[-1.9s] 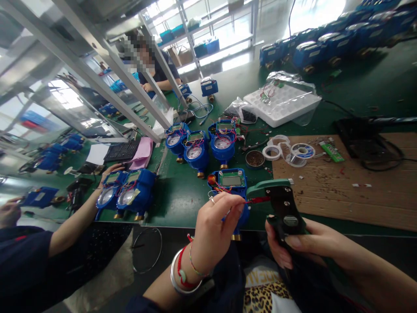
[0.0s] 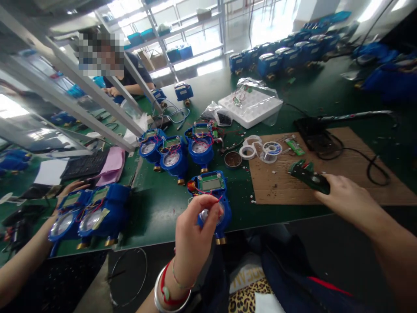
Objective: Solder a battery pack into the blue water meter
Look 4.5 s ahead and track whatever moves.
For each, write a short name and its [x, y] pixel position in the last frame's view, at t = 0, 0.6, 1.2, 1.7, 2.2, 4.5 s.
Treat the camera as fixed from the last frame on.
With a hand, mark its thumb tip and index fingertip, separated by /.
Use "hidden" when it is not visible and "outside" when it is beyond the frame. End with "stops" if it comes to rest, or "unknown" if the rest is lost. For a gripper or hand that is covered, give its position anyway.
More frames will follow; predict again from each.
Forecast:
green and black wire stripper: [317, 182] [321, 179] [326, 176] stops
solder wire spool: [272, 151] [276, 151] [269, 179] [268, 177] [267, 177] [264, 178]
red and black battery wires: [219, 200] [239, 190] [250, 181] [251, 175] [250, 178] [248, 181]
left hand: [216, 205]/[216, 204] [235, 196]/[239, 195] [246, 187]/[249, 189] [248, 180]/[248, 182] [246, 182]/[247, 182] [245, 184]/[239, 187]
right hand: [316, 188]/[322, 177] [269, 154]/[273, 137] [266, 184]/[257, 167] stops

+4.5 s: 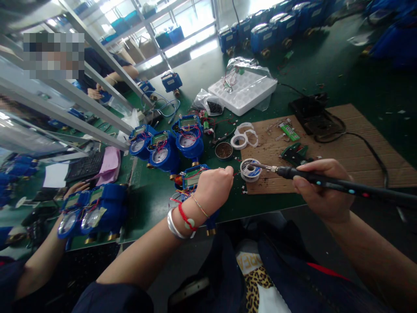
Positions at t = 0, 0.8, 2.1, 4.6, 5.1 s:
black soldering iron: hidden [311, 195] [322, 193] hidden outside

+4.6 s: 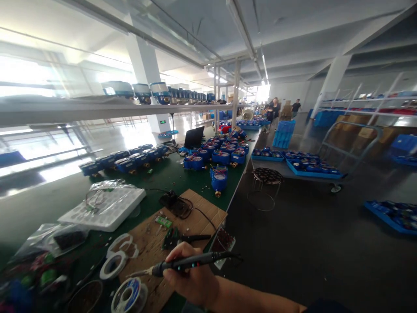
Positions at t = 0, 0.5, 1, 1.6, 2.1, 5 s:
black soldering iron: [182, 263] [186, 262] [184, 266] [175, 276] [177, 275] [205, 189]
right hand: [166, 273]/[171, 263] [164, 275]/[166, 266] [162, 283]/[164, 271] [152, 294]/[154, 284] [154, 292]/[157, 283] [197, 189]/[196, 193]

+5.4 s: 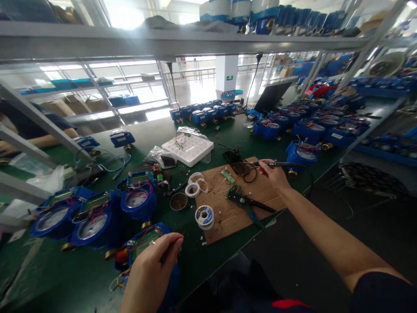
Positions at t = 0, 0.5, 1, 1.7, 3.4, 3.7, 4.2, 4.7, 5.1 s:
black soldering iron: [275, 164] [264, 186] [262, 169] [269, 163] [203, 216] [184, 230] [175, 236] [175, 255] [184, 261]
blue water meter with open circuit board: [147, 250] [147, 250] [147, 250] [147, 250] [147, 250] [147, 250] [126, 279] [117, 281] [124, 288]
red and black battery wires: [183, 235] [184, 235] [183, 235] [183, 235] [97, 297] outside [142, 280] [111, 284] [115, 301]
left hand: [180, 241]/[181, 241] [181, 240]/[182, 240] [180, 240]/[182, 240] [181, 241]/[181, 241] [87, 307]/[95, 296] outside outside/[166, 306] outside/[102, 312] outside
right hand: [261, 163]/[260, 162] [257, 184]/[249, 179] [249, 171]/[247, 166] [258, 165]/[257, 162] [188, 219]/[188, 200] [161, 229]/[160, 215] [153, 233]/[150, 219] [160, 250]/[151, 236] [173, 260]/[167, 244]

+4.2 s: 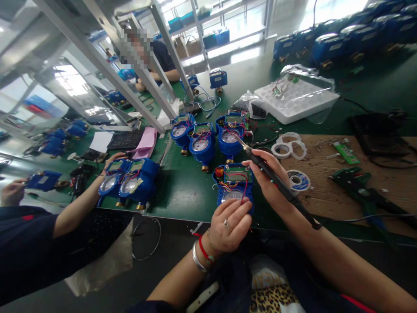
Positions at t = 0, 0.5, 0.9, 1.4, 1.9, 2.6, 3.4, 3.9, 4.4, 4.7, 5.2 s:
black soldering iron: [275, 180] [276, 195] [284, 206] [285, 210] [285, 211] [289, 214] [295, 210] [340, 202] [334, 207] [330, 209] [330, 213]
blue water meter with open circuit board: [235, 187] [228, 185] [232, 193] [232, 193] [233, 194] [237, 193] [242, 189] [246, 186] stops
red and black battery wires: [236, 195] [215, 184] [219, 195] [222, 203] [222, 199] [233, 202] [243, 196] [245, 196] stops
left hand: [244, 223]/[254, 223] [205, 198]/[210, 196] [212, 207]/[217, 204] [218, 212]/[215, 205] [218, 208]/[220, 203] [228, 208]/[233, 206] [241, 205]/[245, 209] stops
right hand: [252, 167]/[253, 154] [256, 183]/[258, 168] [265, 197]/[271, 182] [266, 199]/[271, 184] [266, 199]/[271, 185] [267, 198]/[272, 184] [269, 200]/[278, 183] [307, 195]/[322, 182] unknown

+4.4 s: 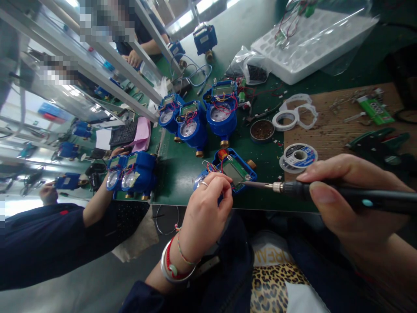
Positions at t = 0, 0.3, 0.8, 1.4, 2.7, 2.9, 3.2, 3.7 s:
black soldering iron: [336, 194] [330, 198] [329, 203] [322, 214] [322, 216] [331, 215] [332, 212] [324, 211]

